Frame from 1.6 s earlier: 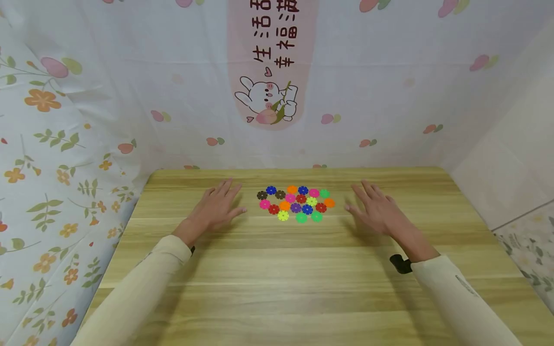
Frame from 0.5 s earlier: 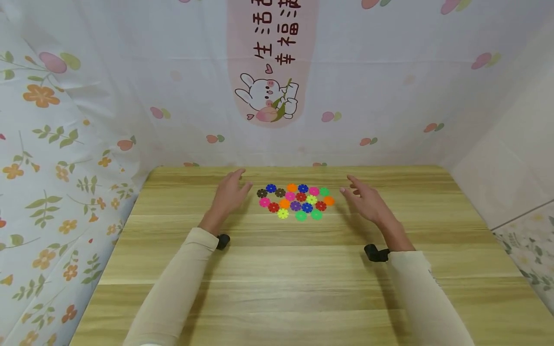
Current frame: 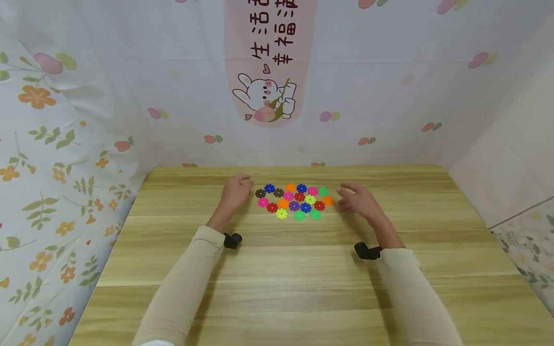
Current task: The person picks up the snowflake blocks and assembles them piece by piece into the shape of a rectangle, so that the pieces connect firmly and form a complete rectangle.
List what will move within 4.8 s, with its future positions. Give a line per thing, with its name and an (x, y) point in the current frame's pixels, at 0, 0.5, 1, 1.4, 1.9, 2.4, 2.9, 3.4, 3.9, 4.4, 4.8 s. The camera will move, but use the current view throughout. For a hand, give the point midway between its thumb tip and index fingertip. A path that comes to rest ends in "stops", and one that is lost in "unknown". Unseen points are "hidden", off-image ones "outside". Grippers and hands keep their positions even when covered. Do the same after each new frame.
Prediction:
left hand: (255, 178) (259, 182) (261, 186) (262, 189) (264, 190) (264, 193) (261, 194) (262, 197) (258, 191) (263, 192) (269, 190)
right hand: (343, 186) (338, 194) (334, 197) (333, 199) (332, 200) (332, 200) (333, 201) (334, 202) (335, 202) (334, 201) (329, 200)

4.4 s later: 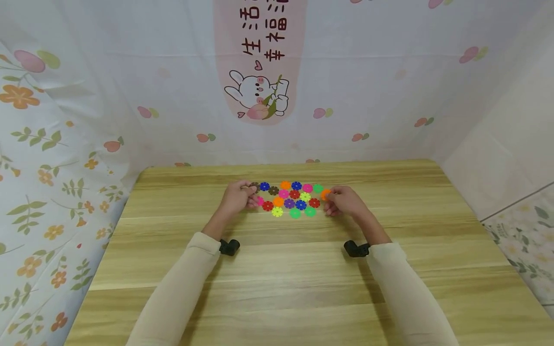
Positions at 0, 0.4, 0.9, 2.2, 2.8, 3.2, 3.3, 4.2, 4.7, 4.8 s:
brown snowflake block: (255, 187) (260, 186) (261, 191) (272, 199) stops
orange snowflake block: (325, 194) (321, 194) (310, 195) (281, 198) stops
left hand: (258, 190) (263, 188) (268, 195) (275, 202) (276, 203) (278, 204) (277, 204) (281, 204) stops
right hand: (329, 198) (324, 197) (313, 199) (285, 201) stops

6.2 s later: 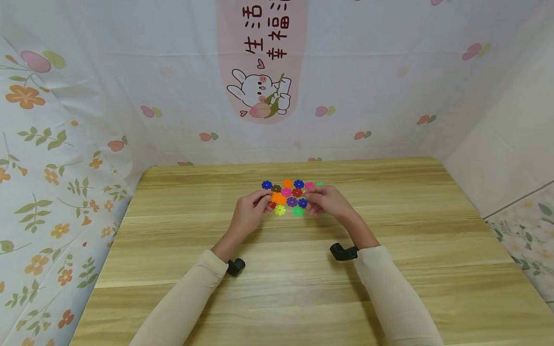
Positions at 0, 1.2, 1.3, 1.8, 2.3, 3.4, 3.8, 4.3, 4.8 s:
green snowflake block: hidden (311, 209) (311, 209) (313, 208) (313, 209) (312, 204) (306, 200) (300, 198) (294, 199)
right hand: (308, 195) (313, 209) (313, 210) (316, 210) (314, 211) (315, 208) (310, 203) (303, 201) (297, 202)

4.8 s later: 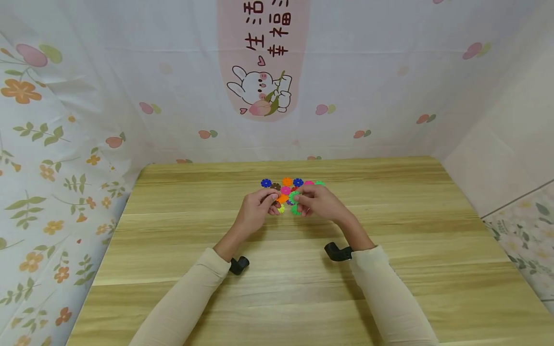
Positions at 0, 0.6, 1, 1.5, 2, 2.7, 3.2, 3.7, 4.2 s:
green snowflake block: (293, 197) (292, 199) (290, 200) (292, 200) (289, 199) (278, 199) (275, 204) (276, 207) (276, 209)
left hand: (281, 197) (285, 198) (284, 201) (286, 199) (292, 201) (280, 200) (277, 205) (277, 208) (276, 211)
right hand: (296, 200) (296, 203) (296, 207) (298, 206) (295, 206) (304, 195) (317, 192) (320, 195) (320, 198)

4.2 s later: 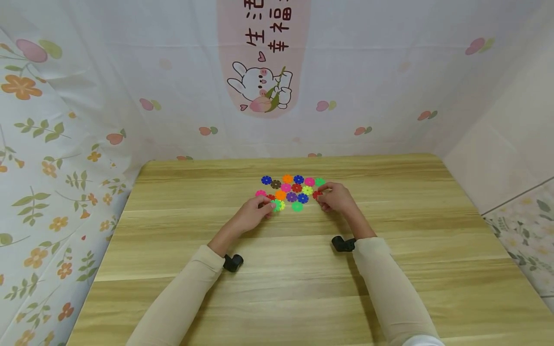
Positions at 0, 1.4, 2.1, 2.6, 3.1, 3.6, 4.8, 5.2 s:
red snowflake block: (318, 194) (318, 195) (307, 195) (298, 196) (294, 199) (292, 200) stops
right hand: (320, 195) (319, 197) (308, 199) (301, 200) (297, 203) (296, 204) (291, 205) (291, 205)

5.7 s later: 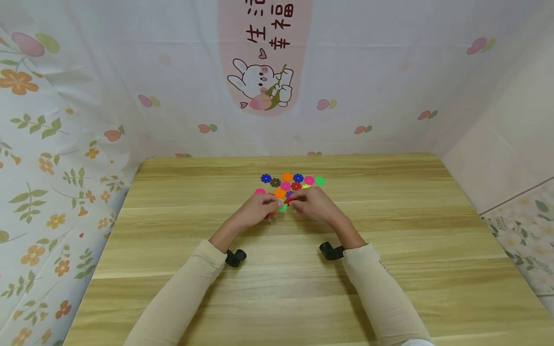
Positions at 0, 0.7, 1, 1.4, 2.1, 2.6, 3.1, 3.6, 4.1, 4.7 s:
green snowflake block: (282, 207) (277, 211) (273, 211) stops
red snowflake block: (288, 201) (281, 202) (278, 202) (277, 205) (278, 207) stops
right hand: (292, 205) (294, 198) (305, 190) (315, 189) (307, 195) (305, 196) (310, 198) (309, 199) (307, 199) (299, 202)

